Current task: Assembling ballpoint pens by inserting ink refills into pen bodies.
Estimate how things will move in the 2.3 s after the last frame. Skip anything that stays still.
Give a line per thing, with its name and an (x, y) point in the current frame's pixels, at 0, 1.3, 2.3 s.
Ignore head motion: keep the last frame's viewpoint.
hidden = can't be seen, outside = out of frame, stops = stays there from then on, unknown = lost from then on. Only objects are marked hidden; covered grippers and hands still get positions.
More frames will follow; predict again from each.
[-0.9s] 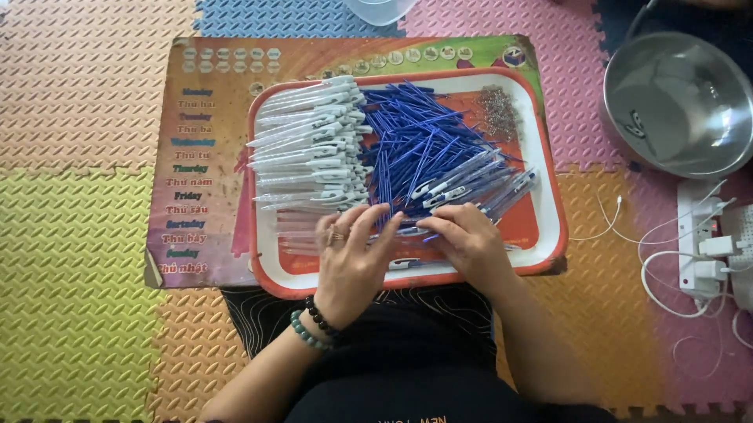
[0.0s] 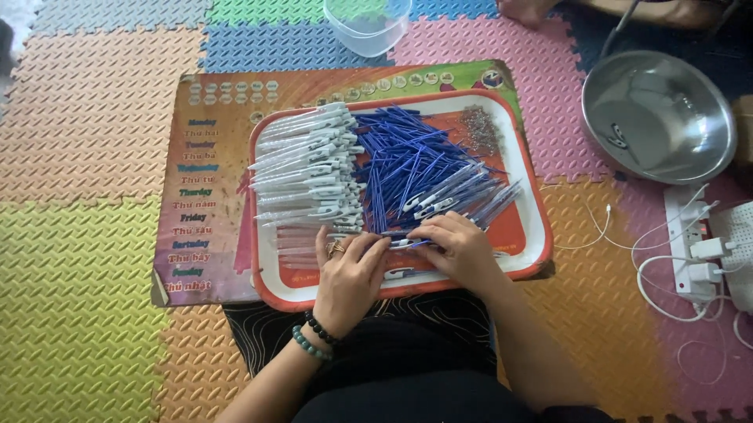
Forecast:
clear pen body with white clip: (388, 243) (393, 251) (394, 262)
blue ink refill: hidden (416, 235) (436, 226)

